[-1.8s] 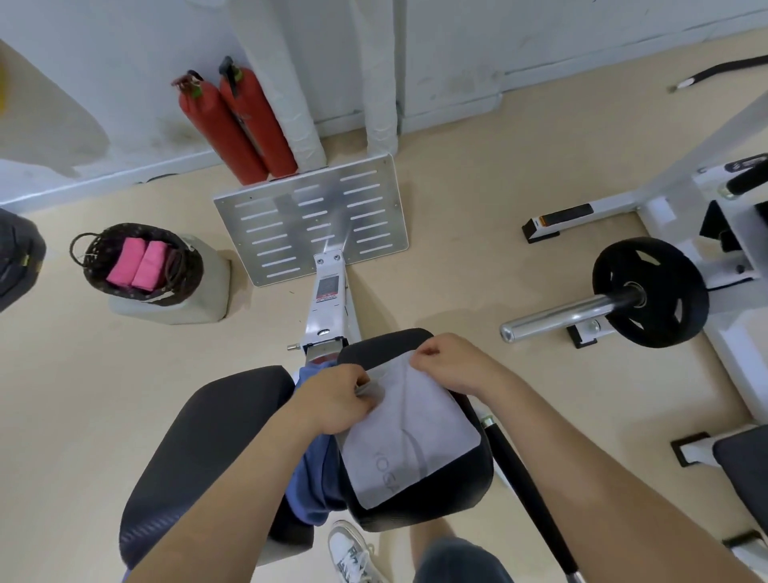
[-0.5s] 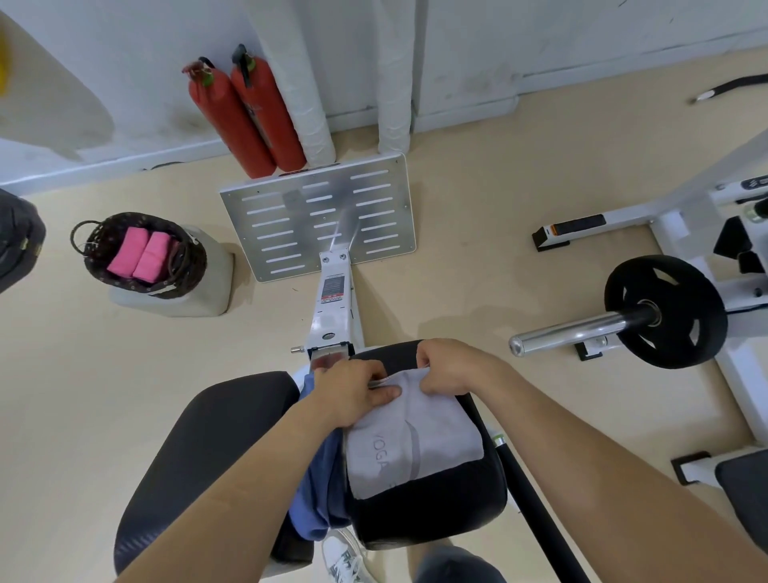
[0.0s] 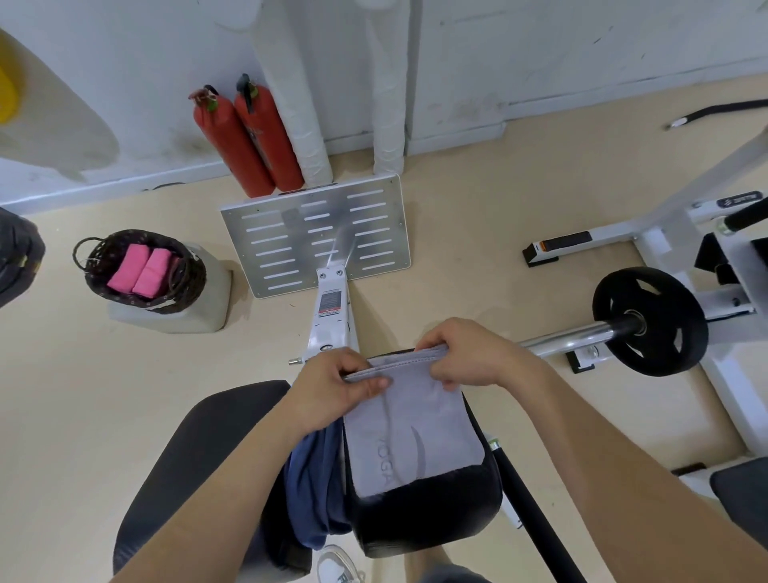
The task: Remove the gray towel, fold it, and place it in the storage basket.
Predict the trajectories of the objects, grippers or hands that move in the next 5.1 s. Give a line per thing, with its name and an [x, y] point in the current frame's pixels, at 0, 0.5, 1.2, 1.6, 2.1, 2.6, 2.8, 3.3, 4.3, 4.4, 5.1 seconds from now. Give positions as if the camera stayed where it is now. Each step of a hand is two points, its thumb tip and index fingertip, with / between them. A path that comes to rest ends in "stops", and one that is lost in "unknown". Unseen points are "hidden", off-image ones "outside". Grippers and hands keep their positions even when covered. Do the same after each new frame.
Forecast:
gray yoga towel: [410, 423] [401, 408] [399, 421] [403, 428] [406, 411] [411, 408] [415, 406] [424, 397] hidden hidden outside
left hand: [391, 381]/[382, 385] [367, 450]/[383, 431] [391, 471]/[399, 441] [384, 470]/[398, 459] [389, 390]/[376, 405] [380, 395]/[389, 383] [393, 410]/[399, 397] [399, 413]/[392, 388] unknown
right hand: [445, 368]/[416, 366] [451, 451]/[429, 431] [446, 472]/[438, 458] [444, 464]/[426, 442] [445, 392]/[437, 395] [435, 388]/[433, 364] [431, 378]/[426, 382] [442, 416]/[423, 379] unknown

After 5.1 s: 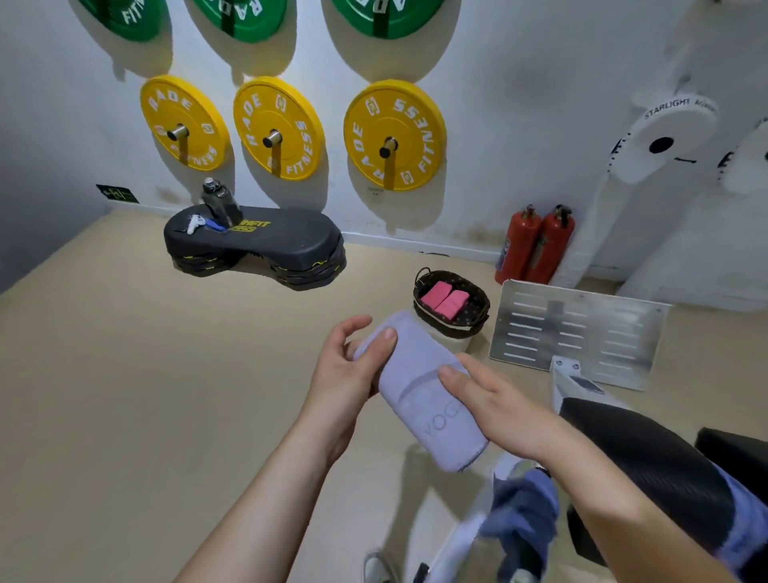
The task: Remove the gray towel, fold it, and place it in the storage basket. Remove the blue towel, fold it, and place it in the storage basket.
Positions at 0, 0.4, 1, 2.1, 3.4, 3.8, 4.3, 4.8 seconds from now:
gray yoga towel: [422, 391] [386, 274] [422, 222] [464, 313] stops
left hand: [397, 333]/[381, 320] [400, 269]/[393, 265] [412, 222]/[414, 212] [440, 305]/[460, 295] [452, 309]/[465, 308] [448, 279]/[451, 281] [449, 226]/[462, 230] [441, 269]/[445, 287]
right hand: [435, 363]/[428, 377] [399, 265]/[405, 252] [424, 231]/[428, 228] [467, 312]/[470, 312] [462, 304]/[479, 305] [470, 297]/[480, 292] [479, 263]/[480, 247] [466, 380]/[496, 370]

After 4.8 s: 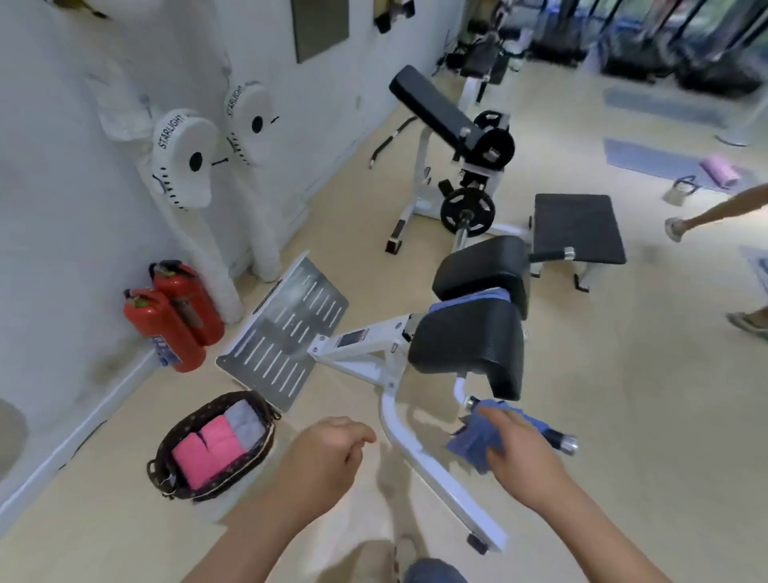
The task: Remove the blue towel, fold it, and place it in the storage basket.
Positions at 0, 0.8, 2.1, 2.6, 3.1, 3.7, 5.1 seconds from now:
blue towel: [482, 436] [493, 435] [687, 477] [613, 385] [550, 317] [491, 321] [490, 324]
left hand: [354, 440]/[374, 442] [511, 408]/[512, 409] outside [730, 372]/[702, 400] [571, 313]/[578, 315] [467, 317]/[463, 310] [475, 244]/[477, 247]
right hand: [497, 447]/[477, 412] [546, 440]/[541, 436] outside outside [658, 208]/[656, 201] [542, 195]/[543, 197] [512, 232]/[515, 232]

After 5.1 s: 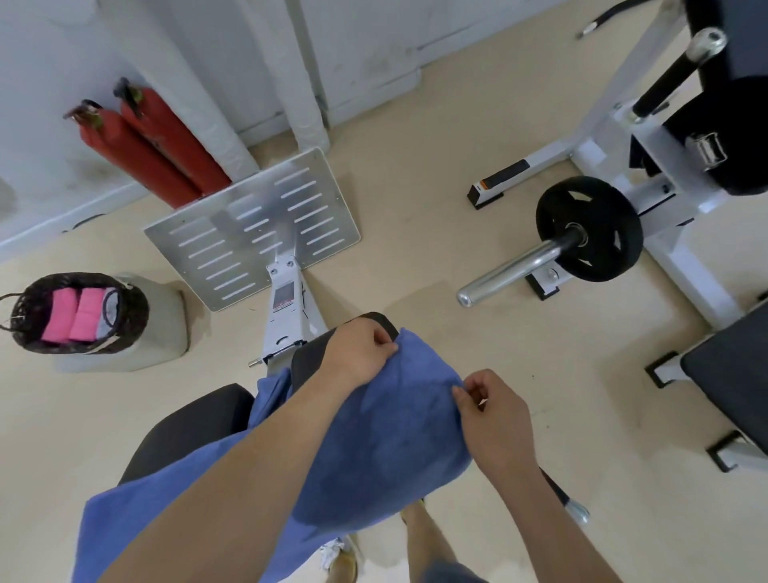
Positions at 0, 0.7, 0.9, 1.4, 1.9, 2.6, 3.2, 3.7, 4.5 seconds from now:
blue towel: [342, 457] [258, 489] [250, 508] [246, 509] [224, 507] [112, 576] [166, 557] [193, 571] [369, 446]
left hand: [391, 343]/[388, 352] [330, 449]/[333, 414] [151, 498]/[179, 464] [87, 523]/[105, 496] [82, 487]/[69, 501] outside/[2, 503] outside [51, 416]/[63, 426] [366, 347]/[371, 348]
right hand: [460, 388]/[463, 394] [382, 462]/[387, 405] [301, 433]/[297, 396] [161, 467]/[162, 456] [163, 431]/[152, 443] outside outside outside [488, 398]/[487, 410]

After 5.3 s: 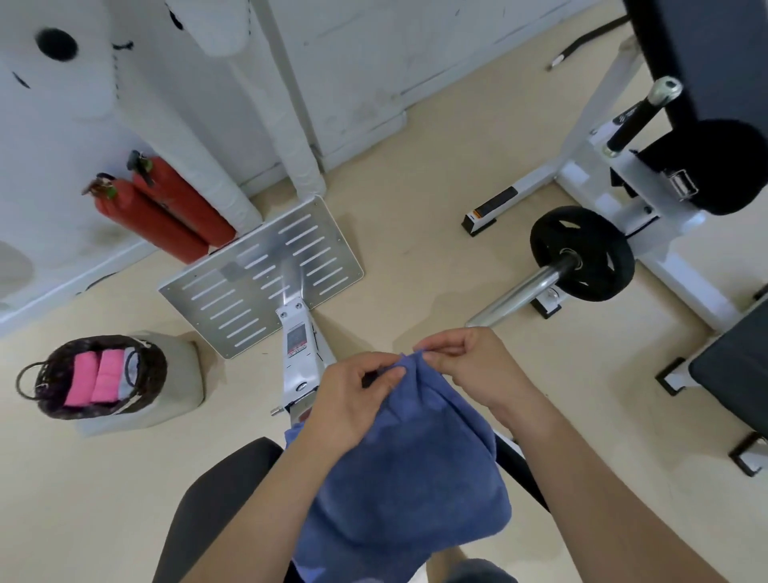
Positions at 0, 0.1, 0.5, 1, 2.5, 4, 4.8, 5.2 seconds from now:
blue towel: [402, 475] [400, 492] outside outside outside [263, 484] [359, 498] [366, 496]
left hand: [400, 368]/[416, 369] [395, 374]/[415, 375] [371, 511]/[382, 515] unknown
right hand: [424, 358]/[417, 354] [421, 367]/[411, 367] [383, 478]/[398, 498] unknown

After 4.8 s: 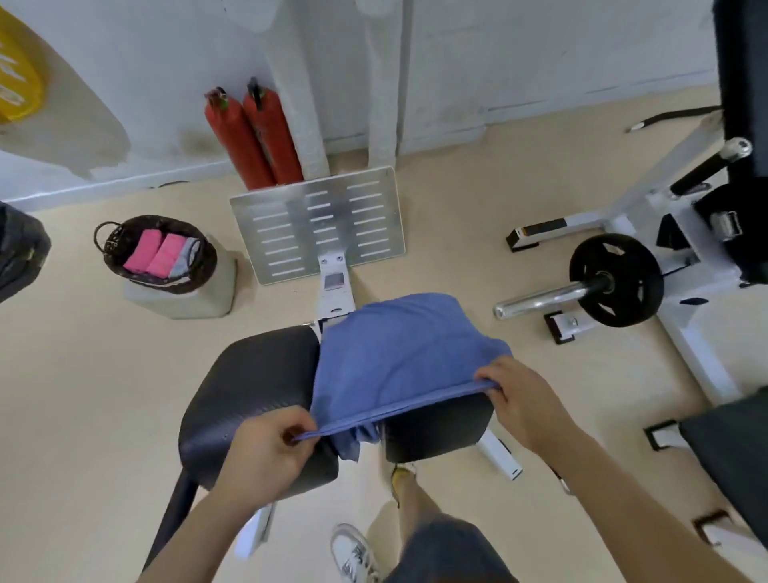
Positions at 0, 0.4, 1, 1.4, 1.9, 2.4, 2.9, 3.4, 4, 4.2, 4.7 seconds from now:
blue towel: [402, 361] [406, 363] [410, 358] [412, 351] [411, 352] [410, 350] [409, 352] [414, 344] [410, 242] [403, 243] [421, 423]
left hand: [312, 439]/[312, 441] [433, 431]/[438, 398] [479, 368]/[481, 363] [499, 355]/[505, 364] [501, 351]/[487, 376] [503, 348]/[511, 352] [508, 353]/[518, 355] [423, 376]/[432, 361] [283, 230]/[300, 230] [260, 273]/[275, 267] [329, 550]/[325, 548]
right hand: [488, 389]/[475, 386] [491, 395]/[480, 395] [502, 375]/[513, 349] [511, 366]/[510, 350] [511, 362]/[507, 358] [518, 356]/[517, 349] [519, 358]/[508, 348] [525, 340]/[531, 339] [533, 188]/[542, 175] [548, 223]/[555, 210] [557, 433]/[552, 431]

